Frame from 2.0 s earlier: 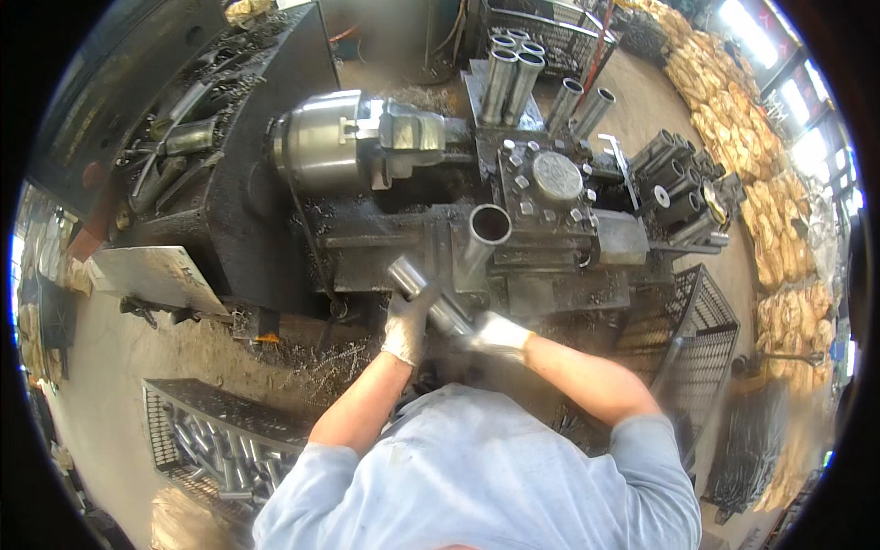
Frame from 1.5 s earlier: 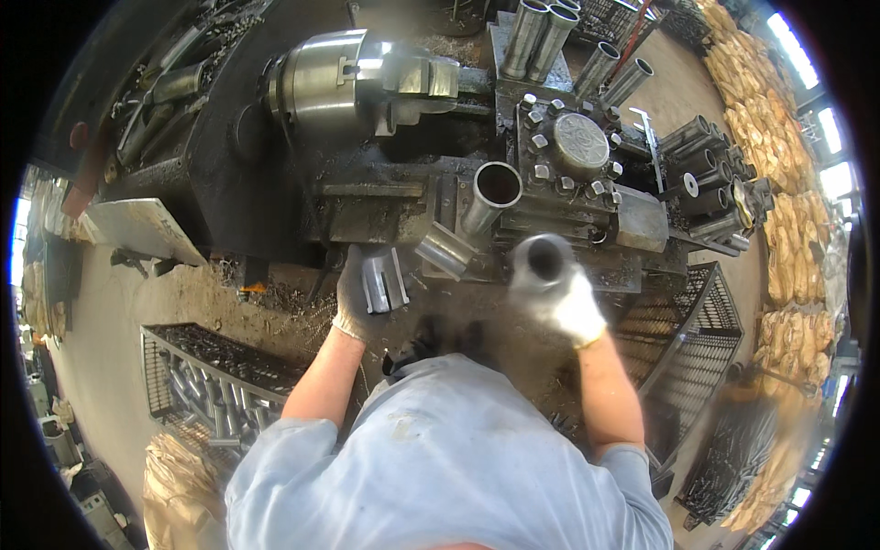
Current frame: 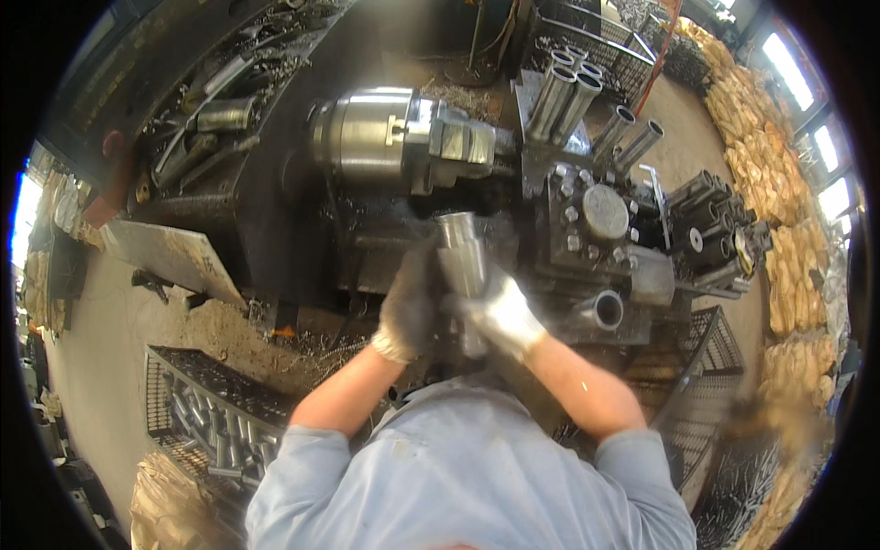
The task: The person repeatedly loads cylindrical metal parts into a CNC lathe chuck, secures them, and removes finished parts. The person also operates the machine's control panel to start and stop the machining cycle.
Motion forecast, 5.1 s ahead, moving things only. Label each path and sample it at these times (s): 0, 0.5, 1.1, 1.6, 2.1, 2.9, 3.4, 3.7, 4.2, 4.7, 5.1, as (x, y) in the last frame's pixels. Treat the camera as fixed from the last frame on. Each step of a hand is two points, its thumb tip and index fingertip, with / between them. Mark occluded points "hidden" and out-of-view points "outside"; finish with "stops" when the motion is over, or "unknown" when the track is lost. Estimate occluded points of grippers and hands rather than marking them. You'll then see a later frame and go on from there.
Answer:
steel tube: (593, 313) (593, 313) (593, 313) (593, 313) (593, 313) (571, 316) outside outside outside stops
steel tube: (465, 279) (522, 150) (503, 161) (504, 156) (505, 154) (505, 154) hidden hidden hidden hidden hidden
split steel sleeve half: (451, 272) (526, 159) hidden hidden hidden hidden hidden hidden hidden hidden hidden
split steel sleeve half: (469, 267) (522, 145) hidden hidden hidden hidden hidden hidden hidden hidden hidden
left hand: (404, 244)/(457, 234) (410, 149)/(410, 91) (267, 356)/(290, 356) (268, 341)/(276, 344) (173, 114)/(145, 93) (396, 464)/(389, 462) outside outside outside outside outside
right hand: (443, 302)/(464, 273) (551, 155)/(531, 128) (517, 180)/(524, 165) (533, 150)/(527, 123) (663, 294)/(665, 272) (549, 326)/(554, 316) outside/(377, 547) outside outside outside outside

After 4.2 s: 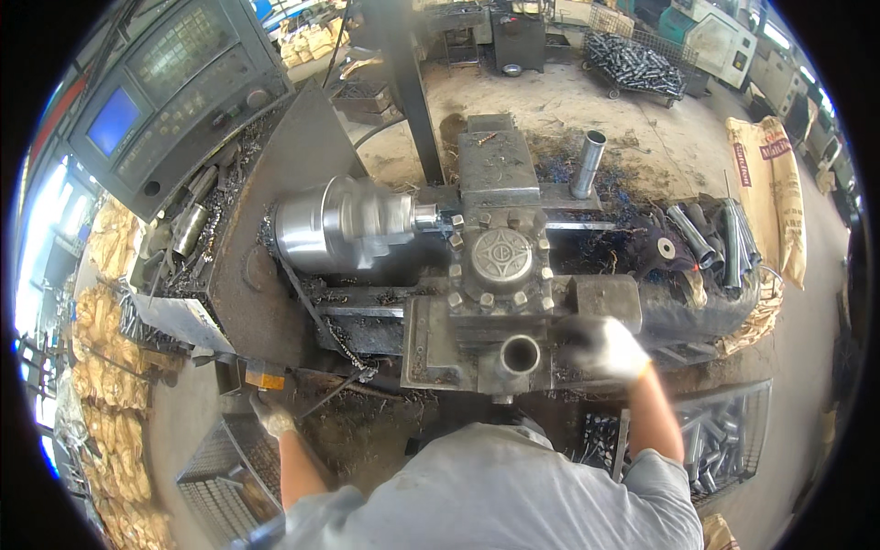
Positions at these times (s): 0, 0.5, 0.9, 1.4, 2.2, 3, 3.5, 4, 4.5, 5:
steel tube: (513, 366) (513, 366) (513, 366) (513, 366) (513, 366) (513, 366) (381, 381) (391, 333) (455, 203) (439, 211)
steel tube: (425, 216) (425, 216) (425, 216) (424, 218) (404, 370) (651, 441) hidden hidden hidden hidden
split steel sleeve half: hidden hidden hidden hidden (425, 368) (410, 384) (384, 380) (393, 330) (461, 213) hidden
split steel sleeve half: hidden hidden hidden hidden (431, 363) (447, 360) (445, 355) (411, 324) (456, 200) hidden
left hand: (259, 391)/(254, 390) (372, 385)/(370, 383) (347, 320)/(314, 291) (336, 229)/(318, 193) (416, 338)/(434, 338) (404, 348)/(433, 357) (387, 351)/(408, 357) (368, 305)/(400, 298) (351, 361)/(355, 354) (264, 395)/(277, 396)
right hand: (565, 352)/(558, 333) (437, 228)/(448, 224) (469, 170)/(477, 157) (449, 237)/(454, 229) (439, 381)/(443, 376) (628, 431)/(658, 416) (443, 377)/(446, 344) (387, 355)/(416, 333) (483, 205)/(472, 186) (471, 229)/(475, 215)

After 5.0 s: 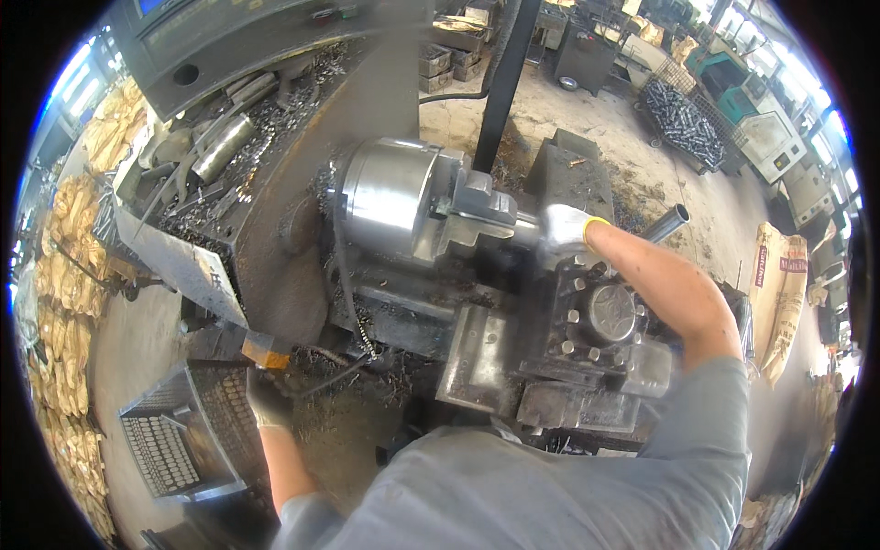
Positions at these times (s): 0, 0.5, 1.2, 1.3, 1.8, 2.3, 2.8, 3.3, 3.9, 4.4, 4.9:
steel tube: hidden hidden hidden hidden (176, 423) (176, 423) (176, 423) (175, 425) (190, 420) (191, 428) (158, 508)
steel tube: hidden hidden hidden hidden (185, 402) (185, 402) (185, 402) (185, 402) (185, 402) (191, 416) (158, 498)
left hand: (251, 365)/(266, 370) (245, 361)/(223, 356) (354, 98)/(321, 57) (367, 259)/(359, 257) outside outside (203, 530)/(196, 531) (153, 481)/(155, 490) (154, 488)/(153, 493) (154, 483)/(154, 490) (174, 519)/(174, 496)
right hand: (547, 256)/(549, 240) (618, 268)/(614, 241) (499, 429)/(494, 411) (473, 429)/(466, 411) (335, 481)/(327, 474) (314, 523)/(313, 515) (191, 485)/(191, 479) (177, 427)/(173, 413) (191, 411)/(194, 408) (189, 413)/(193, 412) (168, 507)/(162, 501)

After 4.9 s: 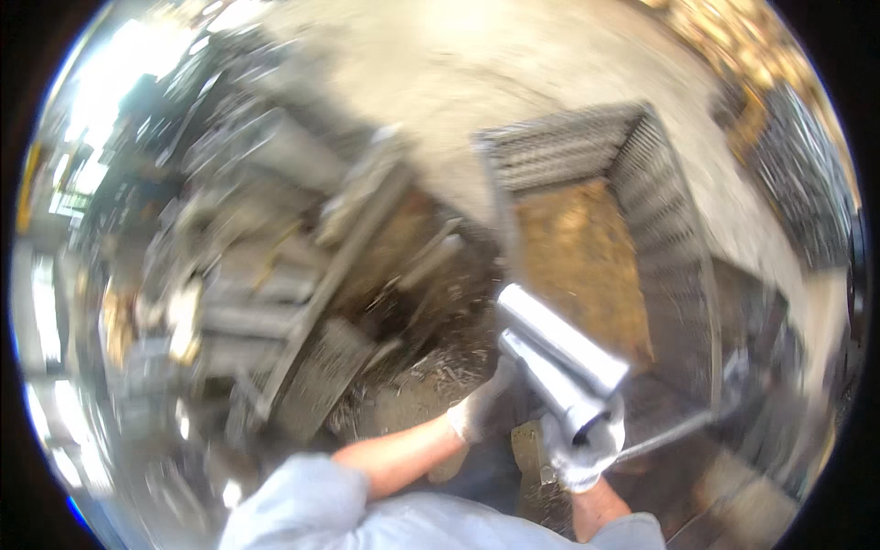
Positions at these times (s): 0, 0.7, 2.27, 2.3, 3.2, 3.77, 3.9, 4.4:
steel tube: (173, 459) (173, 459) (179, 458) (179, 457) (244, 541) (274, 548) (242, 549) (236, 539)
steel tube: (550, 382) outside (217, 524) stops
steel tube: (564, 338) (267, 537) (228, 540) (228, 540) (228, 540) (228, 540) (228, 540) outside
split steel sleeve half: hidden hidden hidden hidden (255, 530) (264, 544) (243, 534) outside
left hand: (501, 358)/(555, 362) outside/(264, 546) (173, 491)/(147, 477) (170, 490)/(143, 482) (242, 527)/(247, 514) (253, 539)/(250, 522) (269, 538)/(232, 521) (244, 546)/(250, 534)
right hand: (551, 417)/(569, 407) outside/(271, 535) (194, 457)/(195, 438) (195, 457)/(199, 439) (252, 541)/(267, 532) (292, 544)/(276, 521) outside/(251, 527) (301, 527)/(299, 515)

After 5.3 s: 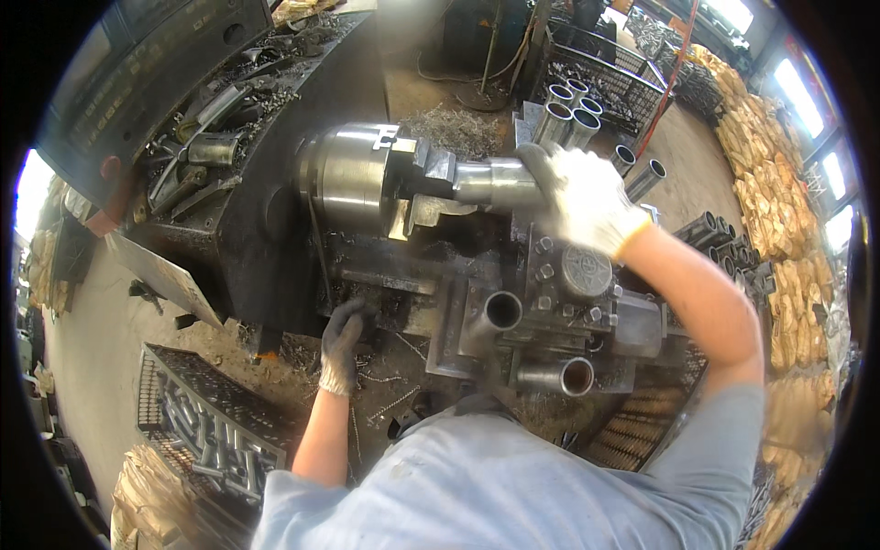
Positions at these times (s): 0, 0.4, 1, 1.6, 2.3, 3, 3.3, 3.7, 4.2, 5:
steel tube: (555, 375) (555, 375) (555, 375) (555, 375) (533, 386) outside outside outside stops
steel tube: (506, 183) (493, 198) (493, 196) (495, 192) (495, 192) hidden hidden hidden hidden hidden
left hand: (355, 314)/(363, 300) (294, 374)/(304, 368) (251, 359)/(260, 363) (169, 138)/(150, 103) (371, 504)/(368, 504) outside outside outside outside unknown
right hand: (537, 215)/(526, 163) (506, 228)/(512, 204) (519, 205)/(519, 166) (631, 372)/(639, 350) (516, 393)/(515, 379) outside outside outside outside outside

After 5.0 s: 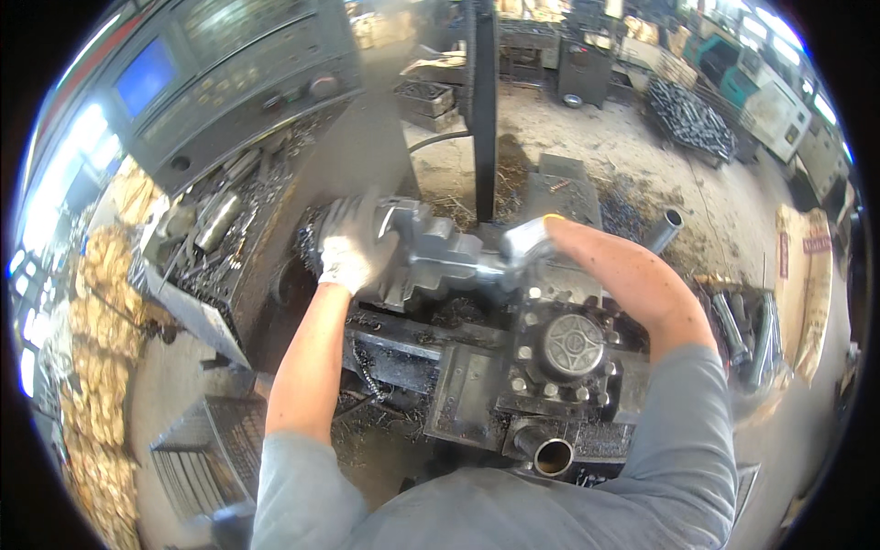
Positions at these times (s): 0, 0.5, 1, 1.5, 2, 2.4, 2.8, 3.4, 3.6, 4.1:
steel tube: (492, 267) (553, 245) (439, 421) (575, 523) hidden hidden hidden hidden hidden hidden
steel tube: (545, 451) (545, 451) (545, 451) (545, 451) (535, 448) (388, 432) (397, 391) (497, 265) (495, 265) (481, 259)
split steel sleeve half: hidden (566, 251) (449, 418) (439, 423) (431, 445) (397, 418) (416, 368) hidden hidden hidden
split steel sleeve half: hidden (565, 233) (464, 419) (479, 408) (479, 408) (476, 407) (436, 373) hidden hidden hidden
left hand: (389, 233)/(376, 184) (408, 229)/(389, 187) (461, 400)/(472, 392) (437, 392)/(459, 399) (428, 415)/(456, 426) (402, 382)/(429, 389) (380, 355)/(423, 324) (341, 416)/(349, 417) (288, 413)/(304, 412) (274, 396)/(283, 402)
right hand: (503, 290)/(505, 280) (590, 262)/(594, 237) (460, 444)/(459, 432) outside/(579, 535) (517, 449)/(542, 419) (474, 411)/(490, 399) (404, 397)/(429, 355) (516, 292)/(514, 258) (511, 291)/(514, 263) (496, 275)/(493, 237)

